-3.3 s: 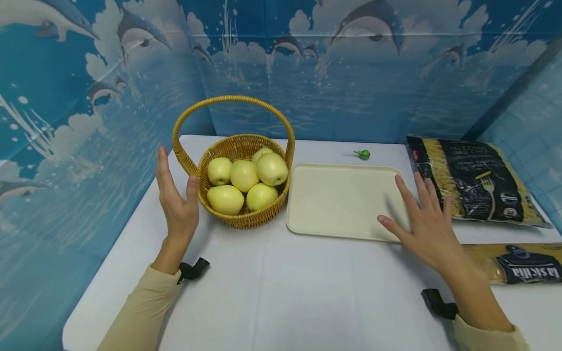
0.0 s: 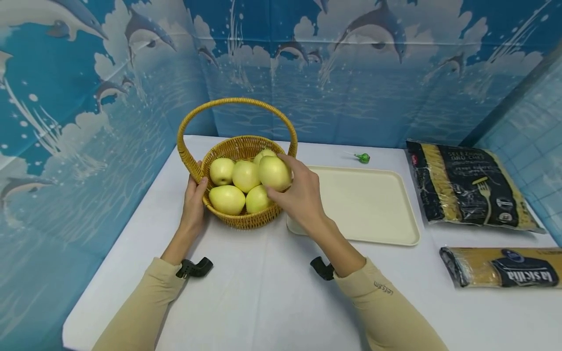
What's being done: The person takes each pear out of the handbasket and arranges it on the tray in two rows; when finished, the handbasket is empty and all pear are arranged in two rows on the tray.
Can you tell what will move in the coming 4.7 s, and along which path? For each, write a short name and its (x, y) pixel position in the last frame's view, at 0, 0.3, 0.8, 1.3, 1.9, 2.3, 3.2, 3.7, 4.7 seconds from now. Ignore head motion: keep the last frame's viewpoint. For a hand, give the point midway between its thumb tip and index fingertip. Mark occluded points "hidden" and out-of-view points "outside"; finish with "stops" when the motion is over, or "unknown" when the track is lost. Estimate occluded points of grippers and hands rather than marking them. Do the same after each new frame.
yellow-green pear: (275, 175) (284, 179) (305, 189) (307, 173) stops
right hand: (281, 171) (291, 177) (313, 188) (315, 170) (312, 168) (314, 170) (317, 168) (289, 176) (258, 170)

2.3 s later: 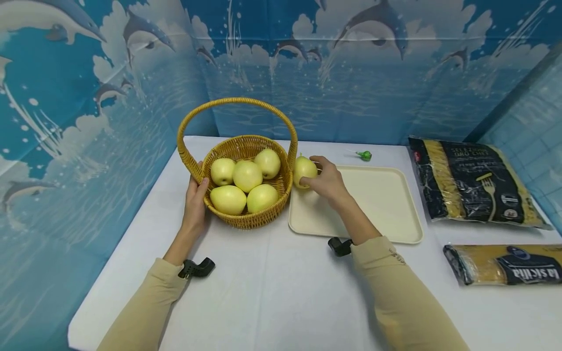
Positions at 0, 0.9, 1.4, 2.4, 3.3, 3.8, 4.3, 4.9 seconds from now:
yellow-green pear: (248, 175) (248, 175) (248, 175) (246, 176) (245, 174) (247, 172) (254, 172) (287, 171)
right hand: (315, 169) (318, 167) (289, 175) (258, 170) (254, 173) (256, 171) (263, 171) (297, 173)

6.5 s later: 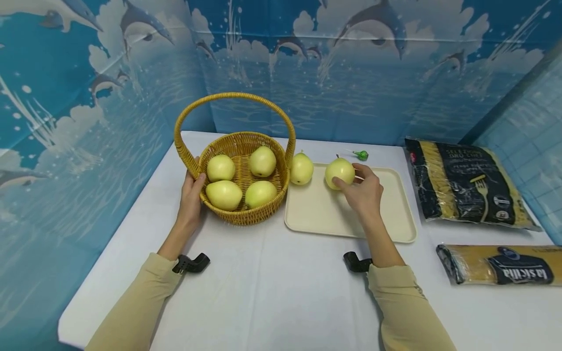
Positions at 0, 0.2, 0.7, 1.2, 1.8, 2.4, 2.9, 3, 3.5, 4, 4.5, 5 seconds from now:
yellow-green pear: (340, 175) (342, 172) (343, 172) (353, 176) stops
yellow-green pear: (224, 195) (224, 195) (224, 195) (224, 195) (224, 195) (224, 195) (224, 195) (224, 195) (223, 195) (226, 182) (254, 183) (300, 179)
right hand: (354, 171) (356, 171) (361, 164) (351, 151) (309, 165) (249, 175) (234, 183) (234, 186) (229, 193) (232, 182) (260, 182) (308, 176)

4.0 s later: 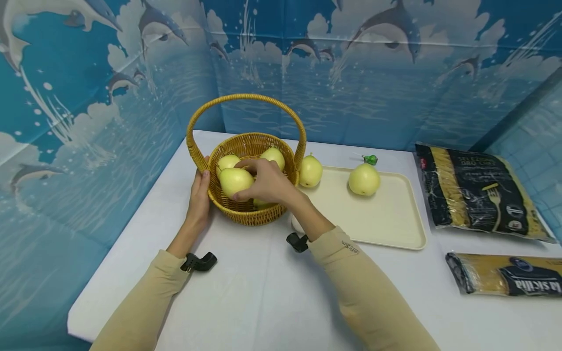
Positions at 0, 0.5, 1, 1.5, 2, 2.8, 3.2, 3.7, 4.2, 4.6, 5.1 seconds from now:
yellow-green pear: (236, 182) (265, 184) (311, 181) (383, 161) (403, 175) (399, 181) stops
right hand: (242, 182) (271, 183) (319, 178) (394, 156) (414, 169) (411, 174) (401, 163) (369, 178) (361, 179) (364, 169) (320, 178)

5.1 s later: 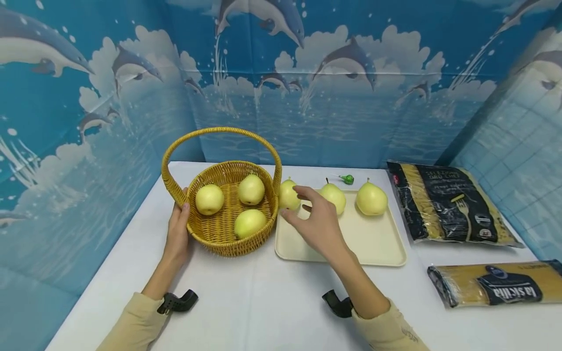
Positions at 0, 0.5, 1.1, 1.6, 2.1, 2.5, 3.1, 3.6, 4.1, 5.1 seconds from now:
yellow-green pear: (250, 223) (250, 223) (247, 221) (235, 227) (232, 224) (240, 214) (271, 215) (287, 230) (287, 237) (286, 237)
right hand: (296, 199) (261, 206) (250, 217) (239, 226) (236, 224) (245, 210) (278, 208) (296, 220) (299, 228) (305, 216)

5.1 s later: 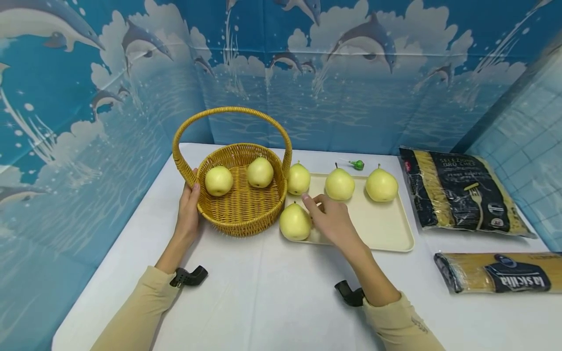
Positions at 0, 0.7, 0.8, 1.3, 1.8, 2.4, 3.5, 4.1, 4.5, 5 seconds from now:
yellow-green pear: (219, 180) (219, 180) (219, 180) (219, 180) (219, 180) (219, 181) (226, 183) (251, 186) (290, 189) (330, 211)
right hand: (314, 202) (285, 179) (280, 178) (247, 177) (233, 174) (225, 175) (229, 179) (256, 182) (295, 186) (338, 205)

